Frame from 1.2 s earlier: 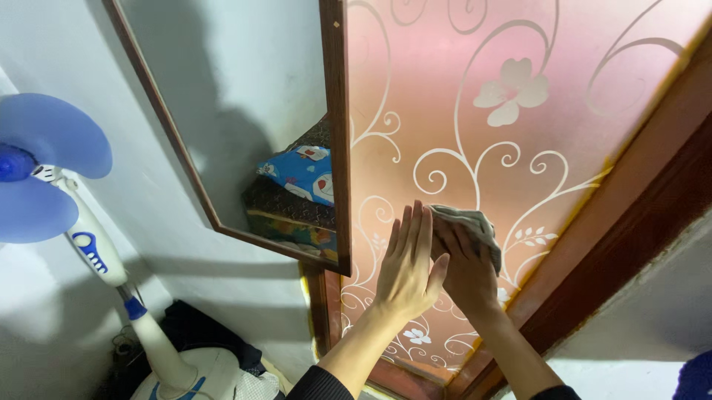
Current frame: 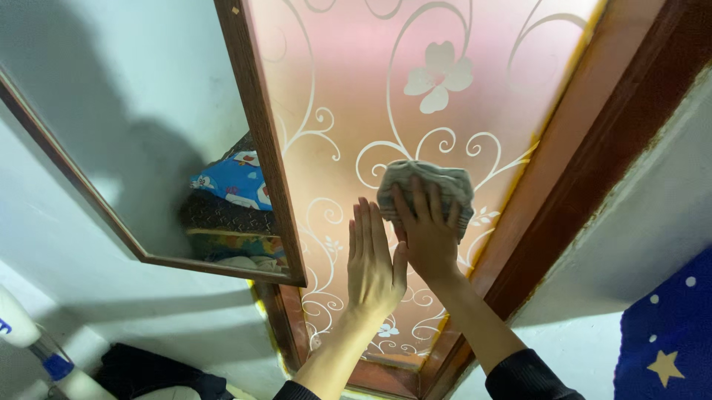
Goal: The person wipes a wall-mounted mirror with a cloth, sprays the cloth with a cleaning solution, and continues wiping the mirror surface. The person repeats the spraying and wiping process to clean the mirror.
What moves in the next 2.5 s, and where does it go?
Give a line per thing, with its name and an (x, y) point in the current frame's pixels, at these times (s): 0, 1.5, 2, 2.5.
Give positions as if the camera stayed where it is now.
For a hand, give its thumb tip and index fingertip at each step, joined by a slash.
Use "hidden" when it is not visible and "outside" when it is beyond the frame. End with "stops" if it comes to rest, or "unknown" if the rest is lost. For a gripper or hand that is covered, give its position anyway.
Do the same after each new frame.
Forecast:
grey cleaning cloth: (426, 191) (335, 211) (325, 144) (326, 187)
left hand: (400, 245)/(369, 207) (352, 283)/(314, 255) stops
right hand: (397, 224)/(400, 190) (325, 251)/(297, 231) (300, 198)/(284, 165) (312, 231)/(288, 208)

